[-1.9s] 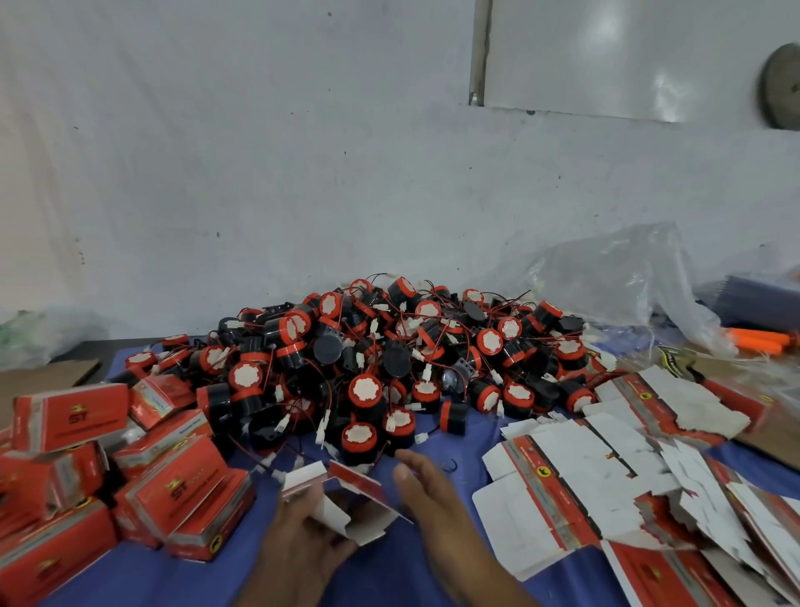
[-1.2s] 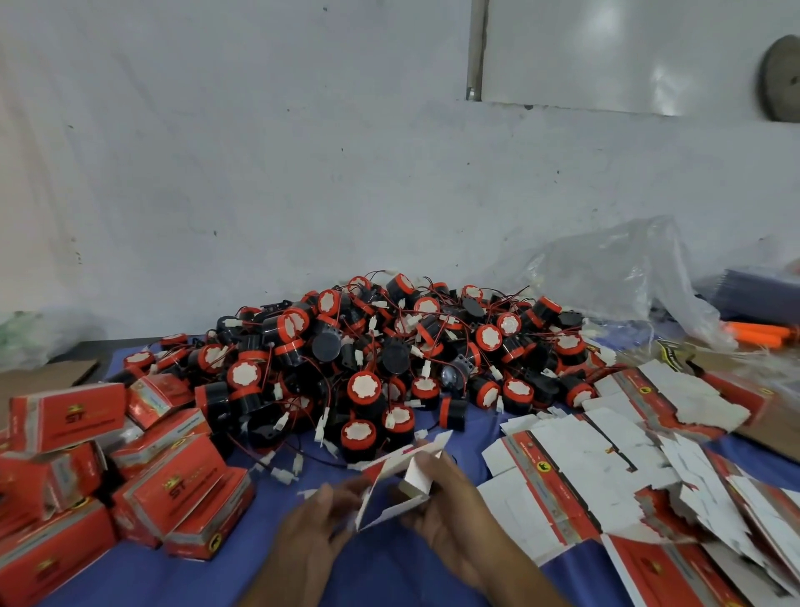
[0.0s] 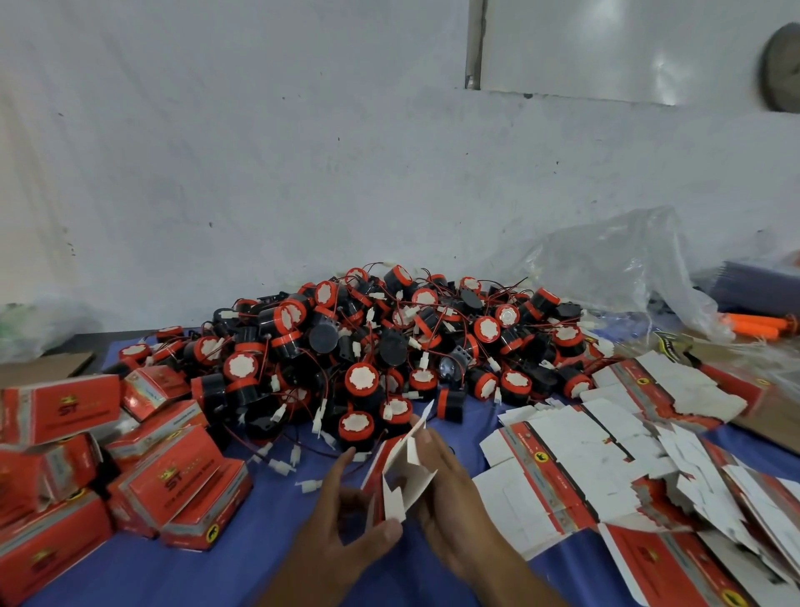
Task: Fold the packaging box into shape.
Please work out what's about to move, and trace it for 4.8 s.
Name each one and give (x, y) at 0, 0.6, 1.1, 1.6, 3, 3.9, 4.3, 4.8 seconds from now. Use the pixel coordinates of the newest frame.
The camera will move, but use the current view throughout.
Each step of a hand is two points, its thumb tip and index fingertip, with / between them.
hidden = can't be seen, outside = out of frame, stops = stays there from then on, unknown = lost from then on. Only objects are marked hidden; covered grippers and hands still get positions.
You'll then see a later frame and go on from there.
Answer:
red and white packaging box: (398, 478) (354, 475) (360, 479) (347, 483) (360, 482) (363, 494) stops
left hand: (396, 527)/(358, 445) (347, 496)/(346, 448) (352, 490)/(355, 456) (338, 482)/(338, 450) (376, 520)/(342, 426) (382, 526)/(362, 445) (388, 518)/(354, 444) (390, 517)/(353, 444)
right hand: (413, 438)/(396, 426) (373, 463)/(368, 434) (371, 474)/(370, 439) (375, 461)/(376, 461) (375, 507)/(354, 452) (348, 490)/(364, 424) (363, 486)/(374, 420) (373, 472)/(376, 424)

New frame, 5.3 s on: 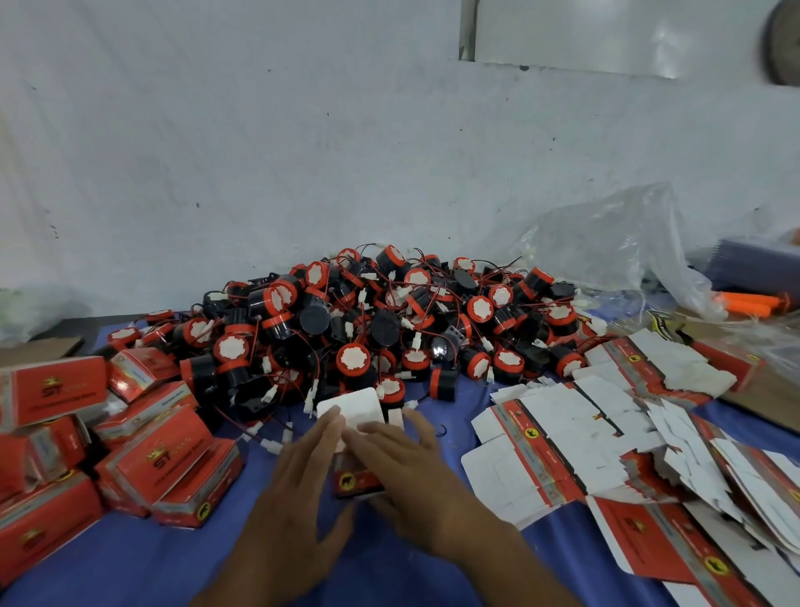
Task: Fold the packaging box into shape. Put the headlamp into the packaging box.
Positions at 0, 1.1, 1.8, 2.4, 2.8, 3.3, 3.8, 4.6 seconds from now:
red and white packaging box: (358, 448) (364, 464) (367, 469) (362, 473) (369, 475) (367, 477) (362, 471) (360, 468)
black and red headlamp: (442, 384) (441, 377) (383, 464) (368, 476) (375, 486) (369, 486) hidden hidden
left hand: (366, 502)/(344, 416) (355, 505)/(349, 441) (349, 481)/(346, 457) (342, 474)/(354, 463) (343, 489)/(357, 488) (358, 485)/(344, 436) (347, 484)/(337, 439) (351, 493)/(354, 443)
right hand: (363, 497)/(340, 428) (426, 391)/(438, 373) (380, 483)/(366, 442) (362, 466)/(358, 466) (368, 434)/(367, 408) (367, 459)/(354, 418) (346, 457)/(334, 460) (352, 461)/(353, 475)

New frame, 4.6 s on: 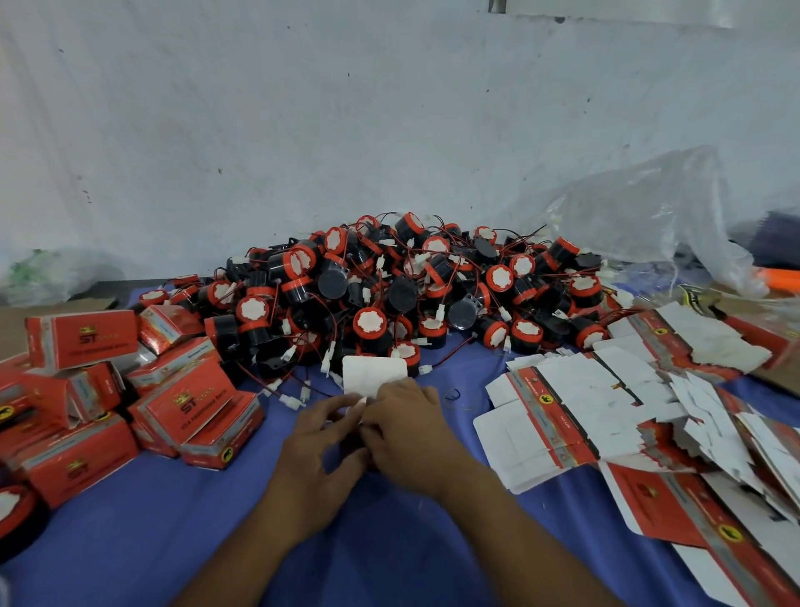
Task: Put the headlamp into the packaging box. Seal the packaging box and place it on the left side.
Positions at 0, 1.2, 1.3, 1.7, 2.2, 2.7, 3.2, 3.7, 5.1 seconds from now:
left hand: (364, 446)/(367, 399) (345, 431)/(352, 394) (345, 424)/(353, 393) (344, 429)/(352, 391) (348, 432)/(357, 400) (353, 434)/(362, 409) (365, 430)/(376, 420) (356, 429)/(366, 404) (353, 430)/(368, 401)
right hand: (365, 415)/(366, 429) (362, 425)/(354, 424) (356, 422)/(356, 418) (358, 416)/(358, 435) (357, 425)/(361, 430) (379, 432)/(375, 449) (413, 385)/(408, 405) (382, 410)/(383, 404) (379, 426)/(365, 405)

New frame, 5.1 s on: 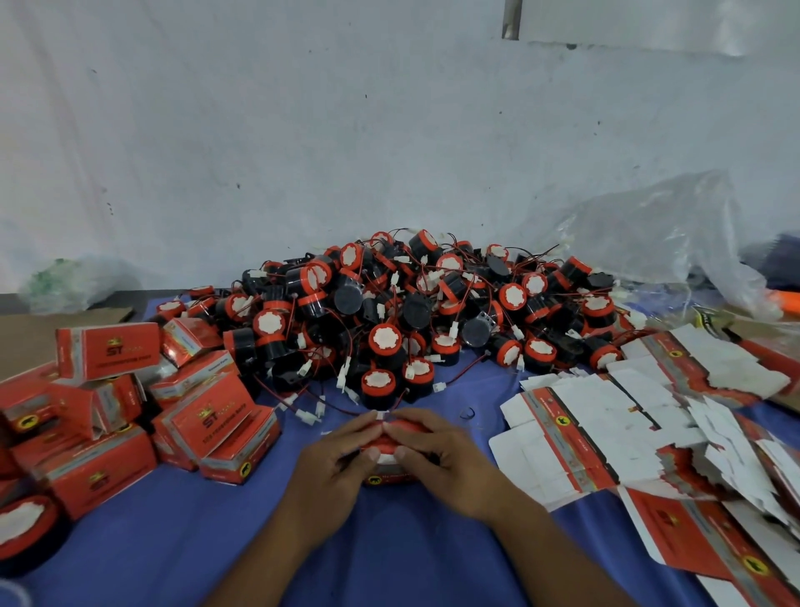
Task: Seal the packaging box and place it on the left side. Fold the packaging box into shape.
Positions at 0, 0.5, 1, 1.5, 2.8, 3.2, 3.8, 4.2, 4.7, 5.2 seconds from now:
red and white packaging box: (389, 453) (387, 451) (388, 453) (387, 455) (392, 462) (392, 456) (392, 450) (389, 443) (377, 435) (274, 402)
left hand: (371, 448)/(386, 419) (372, 454)/(383, 419) (368, 445)/(379, 429) (378, 448)/(387, 422) (389, 461)/(391, 431) unknown
right hand: (397, 445)/(382, 423) (396, 442)/(385, 412) (399, 438)/(388, 416) (394, 438)/(383, 417) (381, 443)/(365, 422) unknown

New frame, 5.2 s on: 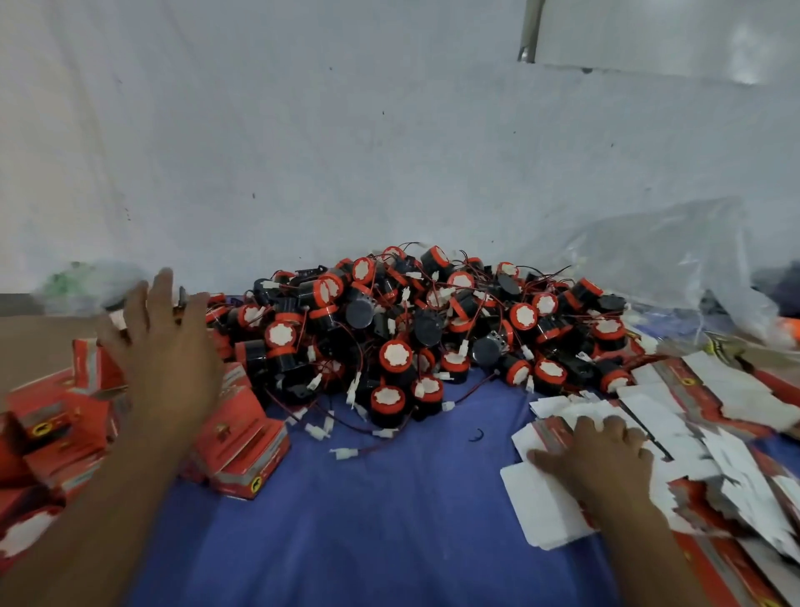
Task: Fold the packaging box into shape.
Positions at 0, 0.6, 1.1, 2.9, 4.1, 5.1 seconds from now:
red and white packaging box: (287, 422) (149, 372) stops
red and white packaging box: (581, 469) (582, 421) (436, 419) (397, 459) (416, 474) (414, 430)
closed red box with white underside: (225, 428) (307, 465) (270, 437) (290, 437) stops
left hand: (196, 345)/(192, 301) (400, 463)/(399, 442) (294, 487)/(312, 433) (396, 459)/(377, 434) (410, 495)/(401, 480) (393, 448)/(389, 436)
right hand: (530, 445)/(581, 423) (584, 381)/(626, 369) (480, 412)/(490, 411) (372, 496)/(381, 451) (423, 415)/(430, 420) (437, 411)/(429, 399)

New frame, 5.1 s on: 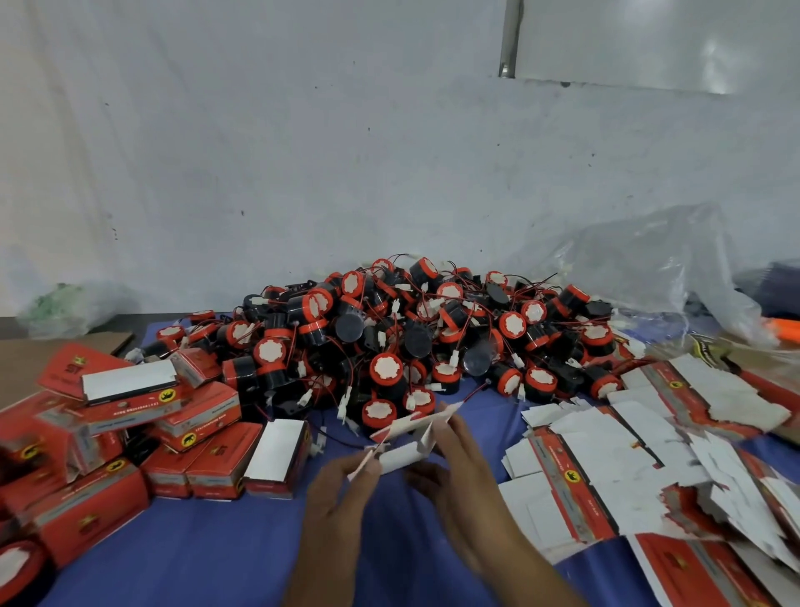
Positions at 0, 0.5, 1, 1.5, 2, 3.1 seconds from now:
red and white packaging box: (402, 444) (409, 454) (393, 459) (402, 474) (370, 470) (397, 469)
left hand: (382, 464)/(378, 451) (409, 497)/(389, 442) (372, 468)/(368, 436) (397, 479)/(383, 443) (341, 450)/(349, 464) (404, 497)/(377, 427)
right hand: (427, 424)/(419, 412) (414, 439)/(409, 417) (407, 441)/(404, 415) (409, 455)/(395, 440) (394, 468)/(382, 434) (412, 426)/(392, 433)

